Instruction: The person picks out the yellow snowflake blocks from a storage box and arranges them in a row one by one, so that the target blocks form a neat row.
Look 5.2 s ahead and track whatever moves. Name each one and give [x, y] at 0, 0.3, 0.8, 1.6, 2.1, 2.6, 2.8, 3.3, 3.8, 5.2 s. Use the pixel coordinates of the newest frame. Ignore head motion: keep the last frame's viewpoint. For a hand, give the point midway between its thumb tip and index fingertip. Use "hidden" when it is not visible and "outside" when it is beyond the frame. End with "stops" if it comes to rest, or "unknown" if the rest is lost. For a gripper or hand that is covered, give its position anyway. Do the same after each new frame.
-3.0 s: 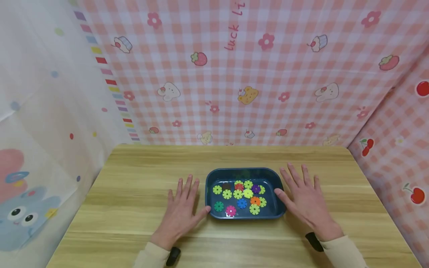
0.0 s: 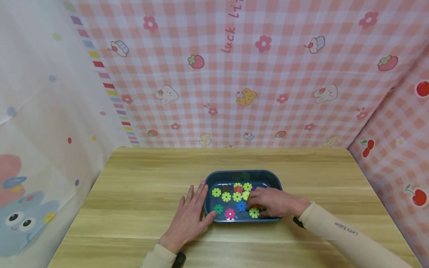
yellow snowflake block: [254, 213] [254, 213] [254, 211] [252, 202] [247, 212] [237, 230] [231, 236] [224, 246] [222, 251] [223, 252]
right hand: [249, 209] [249, 210] [250, 209] [249, 201] [243, 210] [233, 229] [229, 234] [222, 243] [218, 246] [243, 207]

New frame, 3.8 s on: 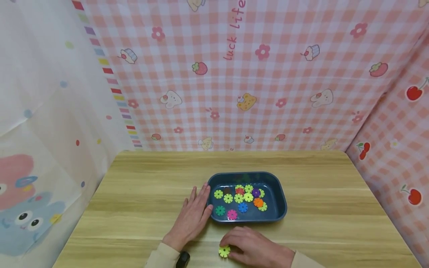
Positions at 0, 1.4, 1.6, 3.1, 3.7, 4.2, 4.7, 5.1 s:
right hand: [221, 245] [245, 206] [247, 199] [244, 194] stops

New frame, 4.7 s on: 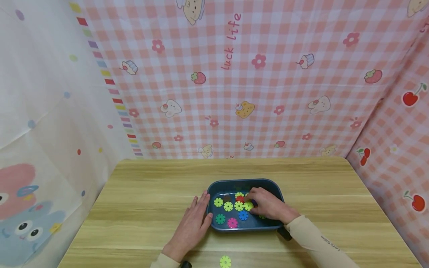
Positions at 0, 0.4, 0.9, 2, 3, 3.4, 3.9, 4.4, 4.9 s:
yellow snowflake block: [249, 206] [248, 204] [247, 203] [244, 211] [239, 231] [238, 241] [240, 252] [241, 258] [240, 260]
right hand: [244, 203] [244, 202] [242, 200] [240, 210] [235, 229] [232, 238] [234, 249] [236, 253] [235, 255]

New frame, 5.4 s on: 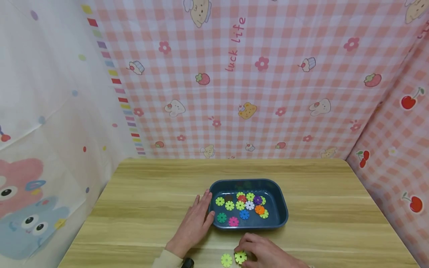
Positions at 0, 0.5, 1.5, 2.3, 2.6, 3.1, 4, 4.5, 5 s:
right hand: [235, 253] [234, 253] [234, 253] [233, 252] [234, 252] [236, 247] [239, 222] [239, 203] [231, 192]

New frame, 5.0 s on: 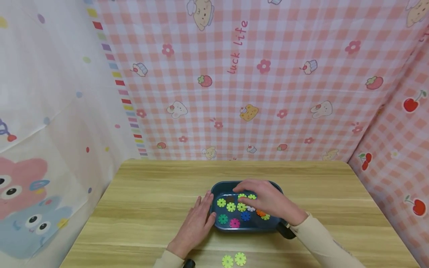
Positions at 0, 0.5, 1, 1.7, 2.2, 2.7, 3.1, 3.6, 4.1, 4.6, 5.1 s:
yellow snowflake block: [221, 203] [221, 203] [221, 203] [222, 204] [221, 208] [223, 207] [224, 202] [229, 195] [233, 196] [238, 200] [243, 207]
right hand: [233, 194] [225, 191] [221, 198] [219, 202] [219, 204] [220, 204] [222, 201] [226, 194] [230, 195] [235, 199] [240, 205]

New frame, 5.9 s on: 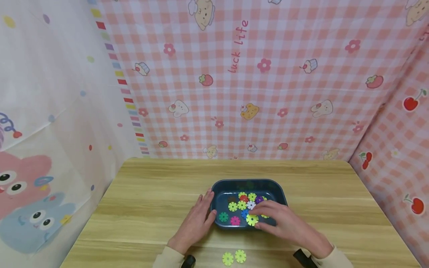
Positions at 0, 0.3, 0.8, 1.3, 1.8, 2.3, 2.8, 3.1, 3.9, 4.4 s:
yellow snowflake block: [252, 220] [254, 225] [254, 238] [254, 249] [253, 253] stops
right hand: [248, 217] [250, 222] [250, 234] [250, 245] [249, 249] [249, 248] [249, 249] [249, 251] [252, 214] [244, 203]

